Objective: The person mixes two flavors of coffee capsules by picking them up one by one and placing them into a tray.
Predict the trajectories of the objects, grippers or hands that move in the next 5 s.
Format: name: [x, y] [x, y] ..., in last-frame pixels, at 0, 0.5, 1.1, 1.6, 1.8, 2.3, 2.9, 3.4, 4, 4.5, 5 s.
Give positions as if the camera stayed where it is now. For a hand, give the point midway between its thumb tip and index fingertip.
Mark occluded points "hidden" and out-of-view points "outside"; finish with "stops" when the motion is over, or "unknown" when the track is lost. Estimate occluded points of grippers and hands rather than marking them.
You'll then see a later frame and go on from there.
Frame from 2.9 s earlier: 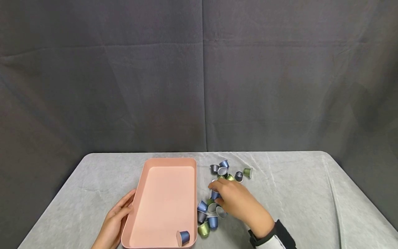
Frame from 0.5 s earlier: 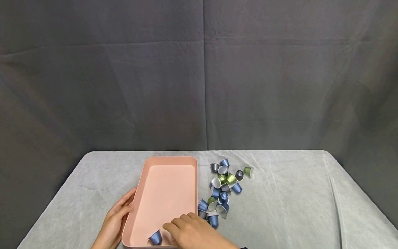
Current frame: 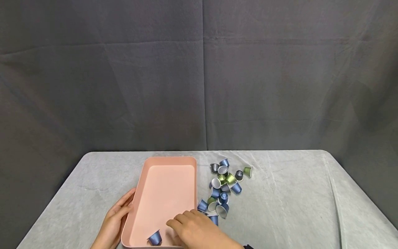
right hand: [174, 224] [184, 211] [202, 192] [221, 183] [226, 181] [232, 183] [230, 184] [232, 186] [234, 186] [236, 183] [232, 183]

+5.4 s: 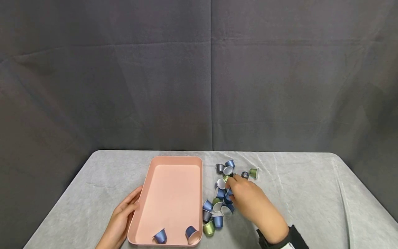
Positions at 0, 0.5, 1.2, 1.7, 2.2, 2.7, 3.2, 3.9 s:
blue coffee capsule: [229, 192] [205, 204] [185, 227] [178, 235] [177, 237] stops
right hand: [228, 189] [207, 196] [185, 220] [175, 232] [174, 234] [178, 228] [191, 210] [223, 185]

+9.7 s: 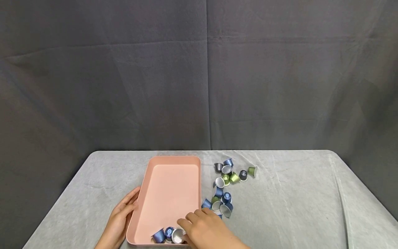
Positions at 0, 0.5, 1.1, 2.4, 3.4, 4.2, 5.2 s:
coffee capsule with silver interior: [225, 211] hidden hidden [225, 210] [225, 210] [222, 206] [205, 207]
right hand: [184, 223] [201, 206] [217, 202] [227, 205] [227, 205] [224, 202] [207, 204]

